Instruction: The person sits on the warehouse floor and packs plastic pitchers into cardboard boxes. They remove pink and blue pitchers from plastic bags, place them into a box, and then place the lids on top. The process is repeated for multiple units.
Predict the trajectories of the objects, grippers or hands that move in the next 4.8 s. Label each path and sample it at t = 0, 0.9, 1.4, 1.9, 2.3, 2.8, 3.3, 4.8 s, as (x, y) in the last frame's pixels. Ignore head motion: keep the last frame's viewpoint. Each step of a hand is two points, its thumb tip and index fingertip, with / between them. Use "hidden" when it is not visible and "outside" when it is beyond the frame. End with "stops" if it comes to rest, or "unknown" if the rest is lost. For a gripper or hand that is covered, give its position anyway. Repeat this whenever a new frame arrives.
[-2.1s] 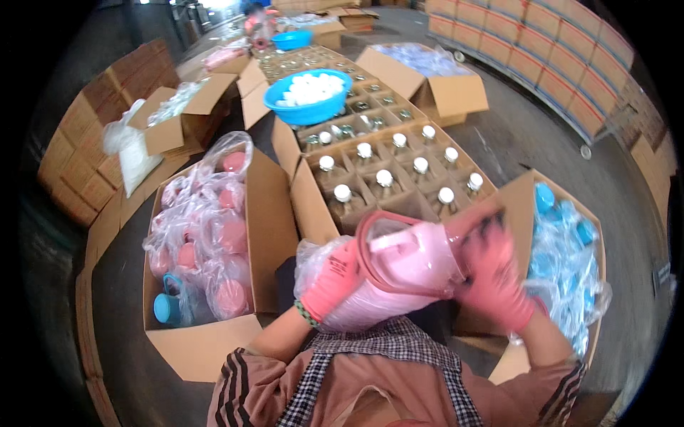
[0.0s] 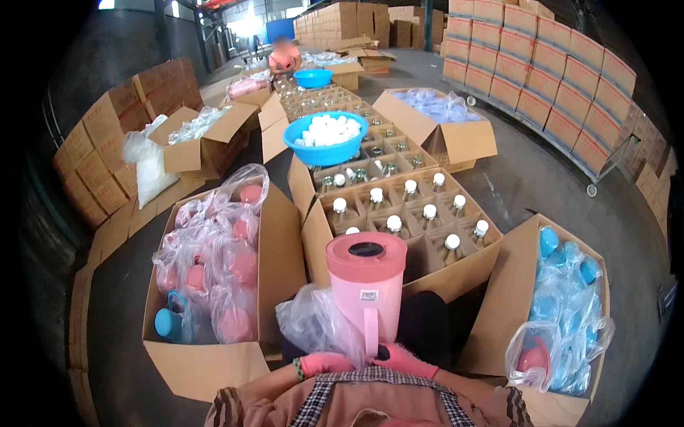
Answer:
pink plastic pitcher body: (367, 301) (374, 302) (373, 299) (367, 295) (360, 288) stops
round pink lid with black center: (366, 254) (368, 250) (368, 248) (363, 248) (367, 244) (329, 246) (265, 212) (235, 242)
silver glass vacuum liner: (451, 252) (451, 252) (451, 252) (451, 252) (451, 252) (451, 252) (451, 252) (469, 181)
left hand: (347, 368)/(346, 358) (367, 264)/(365, 243) (348, 260)/(333, 236) (341, 260)/(334, 237) (359, 283)/(334, 240) (328, 300)/(298, 267) (247, 234)/(256, 223) (253, 243)/(265, 232)
right hand: (368, 362)/(367, 349) (413, 235)/(396, 234) (397, 239)/(398, 232) (405, 232)/(389, 231) (435, 222)/(411, 203) (342, 281)/(360, 240) (439, 207)/(427, 212) (521, 155)/(524, 159)

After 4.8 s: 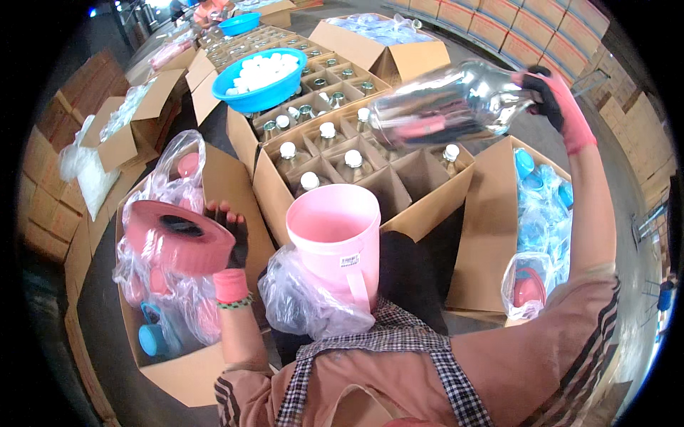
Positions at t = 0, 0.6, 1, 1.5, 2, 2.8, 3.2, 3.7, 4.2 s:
round pink lid with black center: (180, 235) (164, 218) (237, 235) (227, 245) (323, 163) (335, 230) (317, 182) (322, 177) (321, 175)
silver glass vacuum liner: (449, 105) (247, 142) (324, 181) (329, 232) (336, 237) hidden hidden hidden hidden
left hand: (200, 227)/(209, 211) (198, 166)/(211, 146) (247, 207)/(265, 203) (257, 208)/(282, 188) (299, 217)/(267, 159) (327, 278)/(280, 205) (289, 215)/(266, 165) (283, 220)/(275, 162) (298, 186)/(275, 167)
right hand: (512, 76)/(513, 80) (332, 179)/(327, 171) (361, 170)/(365, 130) (344, 247)/(334, 213) (381, 126)/(353, 123) (384, 214)/(366, 194) (369, 162)/(357, 154) (376, 162)/(355, 146) (365, 144)/(347, 148)

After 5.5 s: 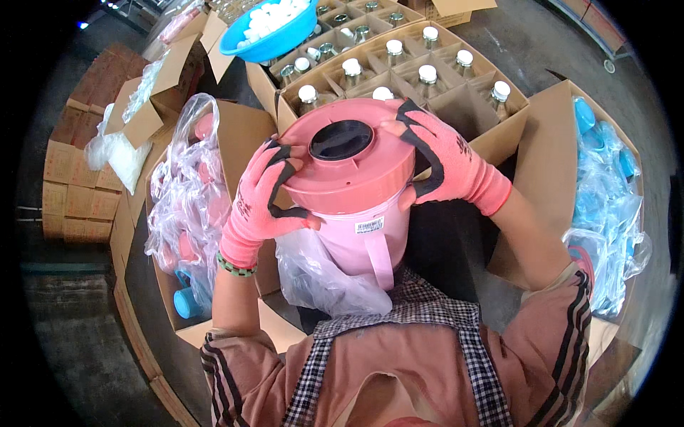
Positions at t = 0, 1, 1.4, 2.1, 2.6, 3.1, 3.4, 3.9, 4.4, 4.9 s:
pink plastic pitcher body: (361, 233) (368, 241) (373, 248) (353, 244) (361, 254) (349, 261) (365, 259) (354, 248) (367, 230) (368, 230)
round pink lid with black center: (344, 153) (322, 172) (326, 171) (329, 167) (354, 182) (339, 189) (354, 184) (337, 187) (364, 181) (369, 196)
left hand: (320, 226)/(299, 159) (317, 247)/(292, 196) (335, 248)/(312, 198) (254, 174)/(264, 147) (308, 168)/(317, 155) (288, 181)/(279, 154) (297, 195)/(285, 165) (276, 173)/(280, 155) (311, 165)/(333, 154) (324, 184)/(338, 180)
right hand: (406, 202)/(390, 122) (386, 186)/(370, 136) (386, 205)/(361, 153) (384, 98)/(363, 113) (337, 128)/(362, 145) (383, 151)/(362, 137) (439, 104)/(407, 105) (395, 174)/(387, 145) (387, 172)/(381, 139) (379, 207)/(363, 205)

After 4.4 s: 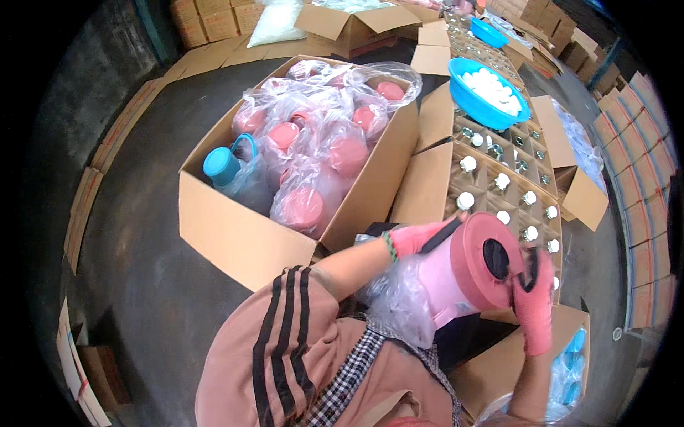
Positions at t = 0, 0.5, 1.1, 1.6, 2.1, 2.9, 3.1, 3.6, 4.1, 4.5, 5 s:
pink plastic pitcher body: (440, 283) (441, 284) (437, 286) (424, 294) (428, 301) (446, 283) (446, 281) (446, 281) (446, 281) (446, 281) (443, 267)
round pink lid with black center: (488, 260) (484, 271) (480, 267) (472, 267) (469, 263) (490, 241) (521, 239) (521, 239) (521, 239) (521, 239) (504, 239)
clear plastic bag: (401, 301) (401, 301) (401, 301) (401, 301) (405, 282) (491, 121) (555, 245) (479, 216) (507, 155) (495, 217) (474, 238)
left hand: (462, 215)/(477, 225) (452, 232)/(462, 239) (453, 232)/(464, 239) (444, 229)/(453, 233) (370, 258)/(377, 247) (481, 28)/(480, 2) (557, 189)/(583, 157) (444, 178)/(449, 158) (462, 172)/(466, 157) (434, 196)/(439, 180) (396, 250)/(409, 246)
right hand: (515, 272)/(526, 255) (498, 283)/(494, 274) (487, 265)/(491, 264) (490, 272)/(486, 266) (471, 327)/(464, 323) (454, 316)/(457, 309) (509, 312)/(541, 262) (522, 261)/(510, 241) (521, 236)/(523, 234) (486, 310)/(491, 296) (425, 312)/(433, 302)

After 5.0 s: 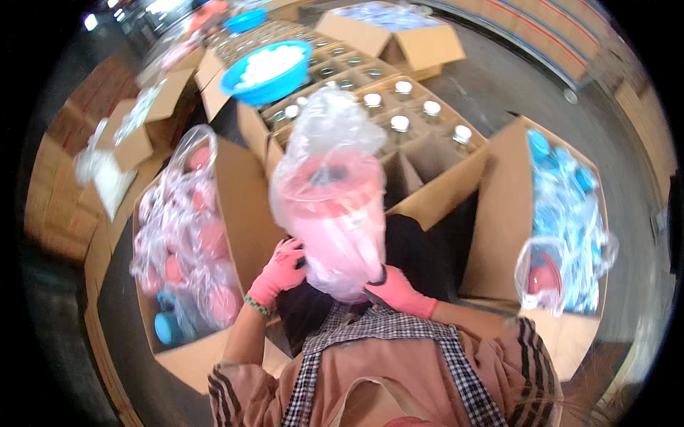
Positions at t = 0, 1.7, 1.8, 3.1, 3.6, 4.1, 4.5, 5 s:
pink plastic pitcher body: (340, 240) (387, 234) (392, 239) (380, 195) (475, 254) (454, 257) (427, 259) (445, 241)
clear plastic bag: (331, 197) (391, 200) (396, 204) (399, 155) (496, 211) (463, 238) (430, 243) (455, 225)
blue pitcher in a clear bag: hidden hidden hidden (563, 286) (563, 286) (562, 287) (566, 286) (624, 271)
left hand: (302, 266)/(306, 252) (318, 314)/(331, 291) (319, 319)/(328, 294) (269, 101)/(281, 20) (422, 172)/(446, 44) (394, 227)/(435, 168) (369, 230)/(397, 173) (402, 181)/(423, 128)
right hand: (359, 288)/(364, 270) (428, 257)/(419, 234) (433, 253)/(423, 230) (517, 294)/(526, 287) (551, 280)/(561, 277) (548, 253)/(556, 260) (567, 266)/(571, 274) (648, 275)/(647, 276)

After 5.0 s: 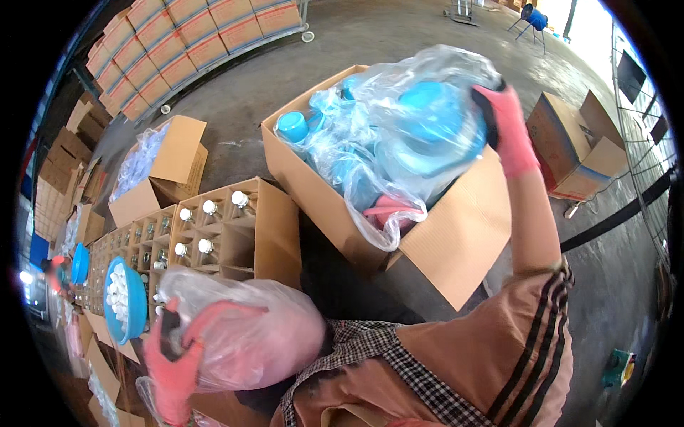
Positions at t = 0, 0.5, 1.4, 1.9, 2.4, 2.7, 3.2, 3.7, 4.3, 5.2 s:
pink plastic pitcher body: (251, 336) (228, 165) (350, 156) (347, 162) (355, 157) (358, 156) (416, 125) (419, 124) (426, 152) (421, 169)
clear plastic bag: (240, 326) (221, 150) (339, 141) (335, 148) (340, 144) (348, 142) (409, 103) (426, 104) (431, 135) (433, 154)
blue pitcher in a clear bag: (433, 128) (558, 235) (506, 282) (497, 311) (465, 291) stops
left hand: (192, 345)/(167, 306) (81, 170)/(70, 111) (253, 121)/(234, 86) (243, 145)/(221, 116) (256, 145)/(235, 107) (270, 139)/(244, 95) (362, 89)/(351, 35) (399, 76)/(397, 45) (421, 110)/(412, 92) (410, 190)/(415, 169)
right hand: (472, 83)/(475, 82) (611, 272)/(623, 257) (530, 265)/(536, 259) (505, 317)/(516, 302) (442, 184)/(447, 180) (430, 179)/(432, 178) (435, 193)/(437, 186) (457, 143)/(460, 146) (461, 153)/(468, 159) (423, 158)/(429, 127)

